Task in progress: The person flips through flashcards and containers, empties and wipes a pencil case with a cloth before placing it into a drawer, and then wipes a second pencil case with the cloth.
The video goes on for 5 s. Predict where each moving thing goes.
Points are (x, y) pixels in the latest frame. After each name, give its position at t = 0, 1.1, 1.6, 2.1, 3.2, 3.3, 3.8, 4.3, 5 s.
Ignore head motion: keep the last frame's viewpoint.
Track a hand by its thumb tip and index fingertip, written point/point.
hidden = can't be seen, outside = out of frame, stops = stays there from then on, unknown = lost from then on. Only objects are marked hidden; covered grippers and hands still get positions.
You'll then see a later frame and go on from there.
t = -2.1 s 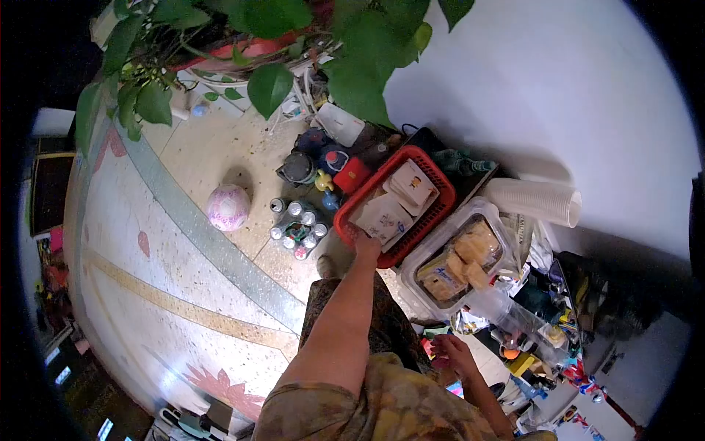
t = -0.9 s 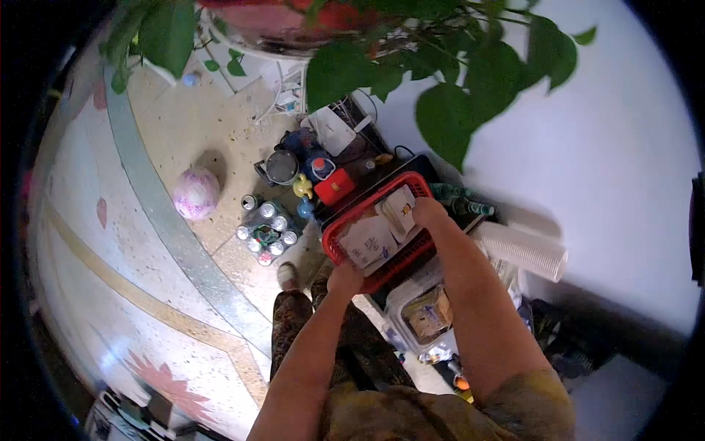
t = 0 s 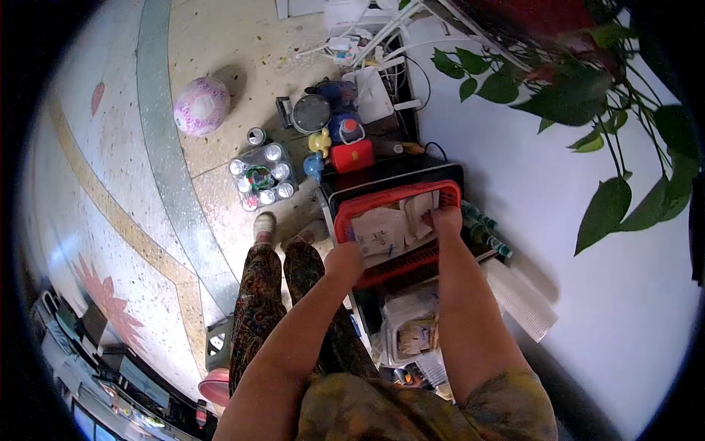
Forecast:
red plastic basket: (398, 230) (398, 232) (396, 226) (399, 212) stops
clear plastic container of snacks: (413, 329) (413, 329) (413, 329) (413, 329) (448, 323) (450, 315) (426, 245) (406, 234) (399, 235)
left hand: (355, 259)/(353, 261) (359, 252)/(353, 255) (351, 277)/(350, 263) (359, 322)/(360, 299) (406, 336)/(407, 307) (406, 333)/(405, 299) (378, 242)/(376, 221) (360, 242)/(350, 225) (346, 242)/(341, 243)
right hand: (433, 210)/(435, 214) (441, 215)/(446, 216) (464, 240)/(465, 235) (397, 378)/(383, 383) (406, 363)/(407, 355) (407, 360)/(409, 350) (392, 292)/(392, 292) (376, 272)/(374, 269) (365, 281)/(356, 279)

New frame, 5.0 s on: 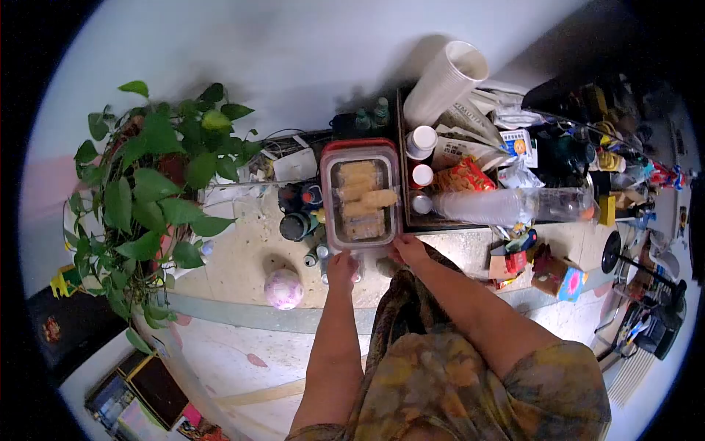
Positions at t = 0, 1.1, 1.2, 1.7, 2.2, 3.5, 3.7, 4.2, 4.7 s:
clear plastic container of snacks: (361, 202) (358, 201) (360, 198) (358, 194) (319, 205) (305, 276) stops
left hand: (346, 251)/(348, 253) (343, 244)/(333, 240) (345, 242)/(335, 236) (332, 229)/(319, 231) (309, 255)/(298, 249) (325, 314)/(317, 312) (328, 311)/(319, 309) stops
right hand: (392, 239)/(392, 243) (391, 235)/(396, 233) (391, 230)/(396, 228) (381, 240)/(388, 239) (367, 245)/(374, 240) (368, 176)/(364, 151) (371, 179)/(365, 149) (371, 178)/(363, 148) (368, 204)/(361, 180)

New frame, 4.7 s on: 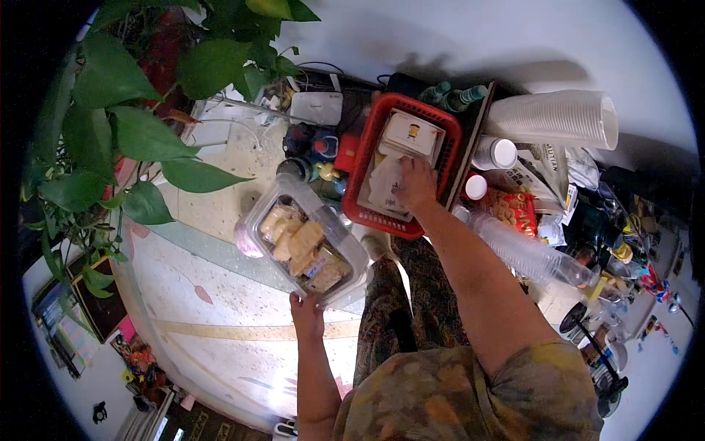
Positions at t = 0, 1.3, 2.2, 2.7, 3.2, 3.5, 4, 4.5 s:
flashcard stack with black character: (390, 185) (401, 163) (385, 197) (391, 199) stops
flashcard stack with yellow cartoon picture: (411, 135) (411, 135) (411, 135) (411, 135) (411, 135) (410, 136) (408, 135) (422, 144)
right hand: (401, 189)/(405, 159) (410, 163)/(415, 156) (401, 198)/(410, 168) (396, 196)/(399, 168) (400, 187)/(403, 161) (416, 156)/(430, 139) (418, 136)/(426, 135) (432, 145)/(441, 133)

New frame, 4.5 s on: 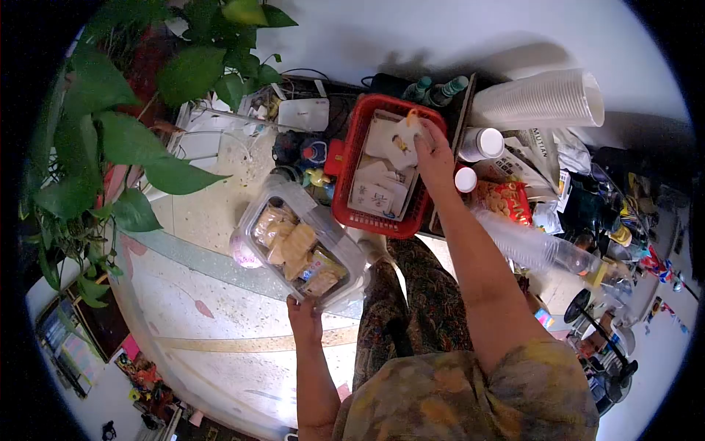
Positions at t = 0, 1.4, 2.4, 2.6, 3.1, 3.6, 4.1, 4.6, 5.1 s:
flashcard stack with yellow cartoon picture: (405, 139) (383, 191) (376, 200) stops
flashcards on a green ring: (382, 135) (382, 135) (382, 135) (392, 154) (388, 143) (396, 120) (397, 125) (403, 122) (388, 156)
right hand: (417, 140)/(425, 128) (387, 193)/(383, 180) (391, 176)/(396, 173) (395, 170)/(400, 164) (408, 128)/(410, 128) (429, 108)/(425, 111) (424, 116)/(419, 118) (430, 112)/(436, 111) (407, 158)/(413, 139)

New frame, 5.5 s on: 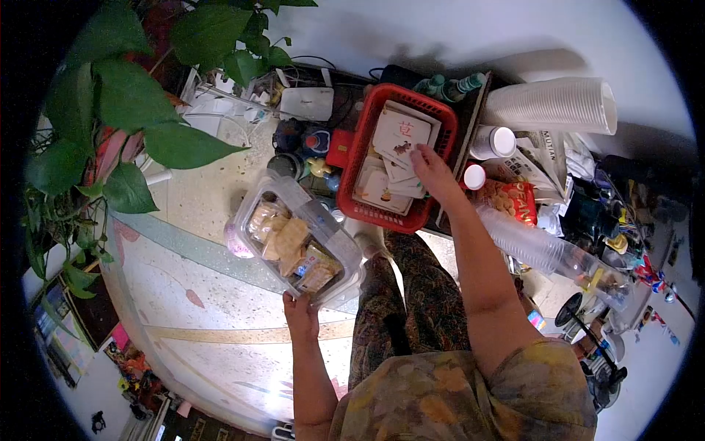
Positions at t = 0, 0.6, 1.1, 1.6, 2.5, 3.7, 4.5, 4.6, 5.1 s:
clear plastic container of snacks: (294, 241) (296, 243) (297, 243) (298, 241) (394, 181) (409, 191) stops
flashcards on a green ring: (402, 149) (417, 152) (408, 152) (410, 153) (492, 138) (378, 210) (405, 234) (408, 227) (390, 241)
left hand: (308, 294)/(298, 283) (308, 296)/(299, 284) (309, 296)/(300, 285) (310, 294)/(300, 284) (360, 229)/(343, 220) (385, 239)/(373, 218) (364, 276)/(354, 242) (363, 278)/(352, 244) (386, 290)/(378, 256)
right hand: (411, 162)/(418, 146) (438, 166)/(434, 161) (422, 170)/(414, 167) (423, 175)/(410, 172) (522, 162)/(505, 148) (401, 247)/(397, 258) (422, 264)/(419, 233) (430, 258)/(430, 230) (411, 257)/(405, 250)

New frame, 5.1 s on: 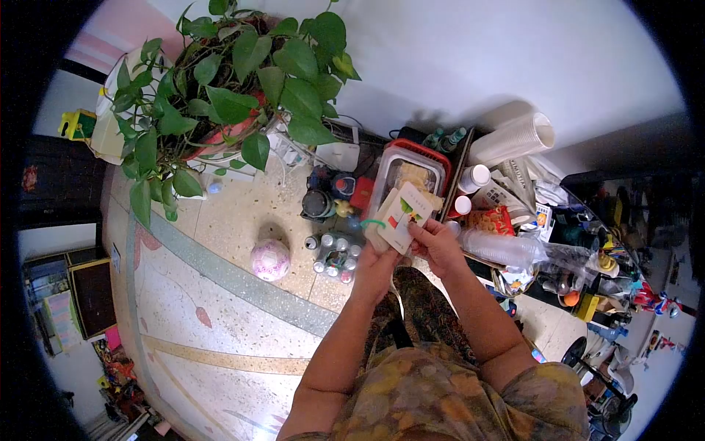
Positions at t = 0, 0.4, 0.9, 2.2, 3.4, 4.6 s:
clear plastic container of snacks: (409, 190) (409, 190) (409, 190) (411, 195) (329, 238) (415, 186)
flashcards on a green ring: (399, 218) (392, 220) (421, 244) (407, 213) (411, 177) hidden
left hand: (395, 244)/(391, 227) (394, 247)/(388, 228) (394, 243)/(397, 237) (381, 230)/(373, 227) (319, 284)/(316, 280) (390, 213)/(379, 209)
right hand: (411, 224)/(408, 224) (401, 241)/(406, 240) (431, 245)/(426, 236) (418, 217)/(420, 202) (417, 193)/(419, 192) (444, 246)/(442, 240)

